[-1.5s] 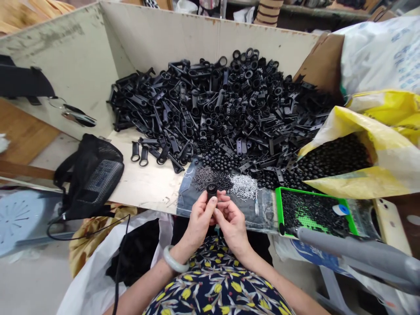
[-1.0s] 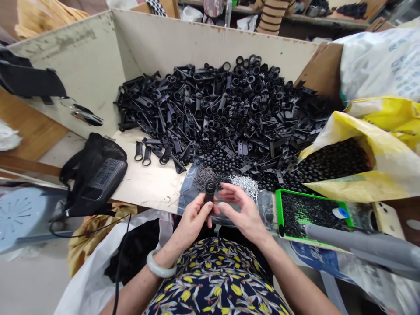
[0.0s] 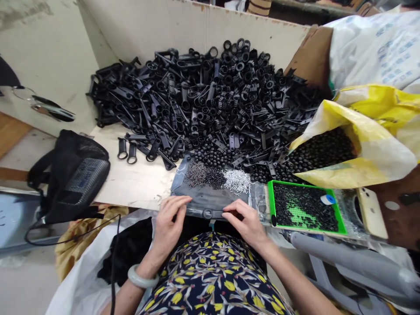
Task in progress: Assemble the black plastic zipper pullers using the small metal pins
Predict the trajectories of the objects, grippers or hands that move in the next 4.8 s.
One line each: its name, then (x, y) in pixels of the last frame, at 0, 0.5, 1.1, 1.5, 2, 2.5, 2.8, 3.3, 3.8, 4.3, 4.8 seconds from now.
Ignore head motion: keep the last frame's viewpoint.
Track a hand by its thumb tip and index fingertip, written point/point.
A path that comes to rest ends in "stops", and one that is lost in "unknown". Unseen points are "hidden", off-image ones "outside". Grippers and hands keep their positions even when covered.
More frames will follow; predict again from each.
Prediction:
black plastic ring-ended puller: (213, 214) (212, 197) (212, 197) (212, 197) (223, 202) (225, 203) (225, 200) (225, 202) (226, 201) hidden hidden
left hand: (188, 208)/(195, 200) (224, 163)/(223, 162) (224, 172)/(225, 171) (219, 206)/(219, 200) (220, 202)/(226, 197) (228, 201)/(228, 198) stops
right hand: (223, 214)/(222, 213) (217, 198)/(217, 196) (251, 204)/(246, 197) (234, 194)/(235, 196) (233, 201)/(230, 202) (233, 198)/(230, 198) (233, 196)/(231, 198) (232, 197)/(230, 197) (234, 197)/(232, 197) (229, 197)/(226, 198) (307, 255)/(311, 252)

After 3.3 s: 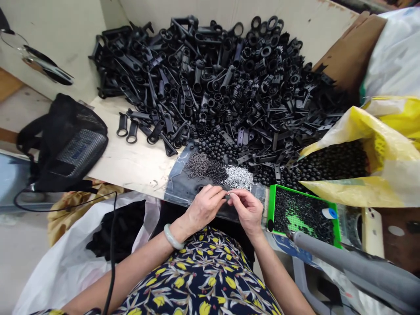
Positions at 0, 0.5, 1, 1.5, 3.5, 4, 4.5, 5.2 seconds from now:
gray electric screwdriver: (360, 270) (360, 270) (360, 270) (360, 270) (342, 268) (338, 251) (334, 237) (334, 237)
left hand: (225, 199)/(229, 196) (226, 197)/(227, 195) (226, 196)/(227, 196) (227, 198)/(228, 198) (217, 209)/(219, 207) (151, 227)/(157, 224) (176, 141)/(169, 146) (184, 164)/(179, 160)
right hand: (233, 195)/(230, 195) (234, 196)/(232, 195) (229, 195)/(226, 195) (303, 269)/(308, 266) (287, 242)/(281, 232) unknown

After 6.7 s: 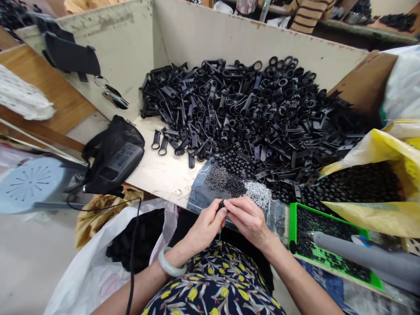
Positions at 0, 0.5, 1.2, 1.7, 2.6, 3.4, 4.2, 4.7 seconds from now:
black plastic ring-ended puller: (221, 208) (217, 209) (205, 202) (206, 201) (210, 198) (211, 205) (207, 200) (207, 201)
left hand: (226, 208)/(229, 212) (215, 213)/(216, 193) (213, 206)/(213, 204) (218, 206)/(214, 202) (224, 198)/(220, 203) (227, 205)/(223, 209) (222, 202)/(217, 205) (223, 202)/(217, 207)
right hand: (231, 213)/(224, 204) (221, 211)/(214, 206) (225, 192)/(224, 192) (225, 190)/(226, 192) (233, 199)/(228, 199) (230, 206)/(225, 206) (228, 206)/(223, 201) (227, 208)/(223, 204)

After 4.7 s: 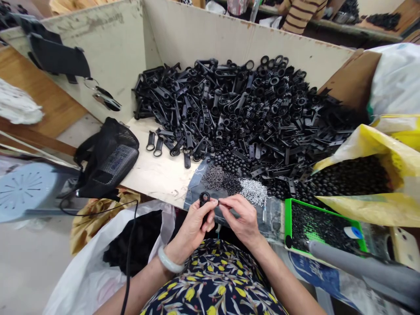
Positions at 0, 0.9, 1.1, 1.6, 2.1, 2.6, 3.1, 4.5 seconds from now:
black plastic ring-ended puller: (203, 200) (206, 204) (206, 204) (208, 214) stops
left hand: (219, 201)/(213, 206) (221, 202)/(217, 209) (221, 204)/(218, 209) (216, 220)/(218, 204) (219, 218)/(222, 211) (217, 218)/(220, 205) (214, 218)/(214, 199) (216, 218)/(218, 202)
right hand: (223, 206)/(219, 203) (225, 208)/(222, 204) (224, 209)/(222, 206) (228, 211)/(226, 208) (219, 215)/(214, 213) (218, 217)/(213, 215) (217, 217)/(215, 215) (218, 218)/(216, 215)

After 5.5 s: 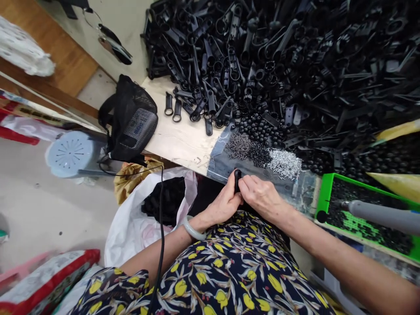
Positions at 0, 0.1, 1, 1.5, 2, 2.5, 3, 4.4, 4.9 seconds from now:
black plastic ring-ended puller: (237, 182) (238, 181) (236, 186) (239, 194) (238, 186) (243, 182) (250, 194) (267, 135) (330, 152)
left hand: (243, 194)/(239, 169) (242, 192)/(240, 169) (242, 192)/(240, 170) (243, 192)/(246, 179) (242, 191)/(245, 176) (242, 189)/(243, 179) (244, 194)/(245, 175) (248, 150)/(247, 146) (265, 166)/(269, 157)
right hand: (247, 185)/(242, 188) (247, 186)/(242, 190) (244, 189)/(240, 190) (246, 190)/(240, 183) (243, 182)/(245, 186) (244, 183)/(240, 183) (241, 189)/(241, 188) (294, 132)/(290, 126) (274, 178)/(270, 169)

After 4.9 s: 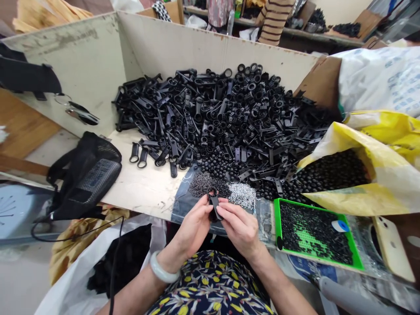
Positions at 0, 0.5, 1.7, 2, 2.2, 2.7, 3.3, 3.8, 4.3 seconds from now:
black plastic ring-ended puller: (215, 205) (214, 204) (206, 213) (213, 222) (217, 219) (229, 209) (229, 209) hidden hidden
left hand: (215, 205)/(219, 195) (219, 203)/(223, 198) (209, 211)/(205, 203) (206, 224)/(209, 212) (192, 203)/(202, 192) (226, 167)/(225, 167) (226, 219)/(232, 208) (229, 217)/(232, 213) (230, 216)/(233, 214)
right hand: (225, 215)/(216, 208) (223, 222)/(217, 215) (211, 221)/(208, 226) (219, 222)/(217, 216) (224, 221)/(220, 217) (222, 220)/(219, 215) (253, 213)/(250, 207) (244, 210)/(244, 211) (245, 211)/(242, 210)

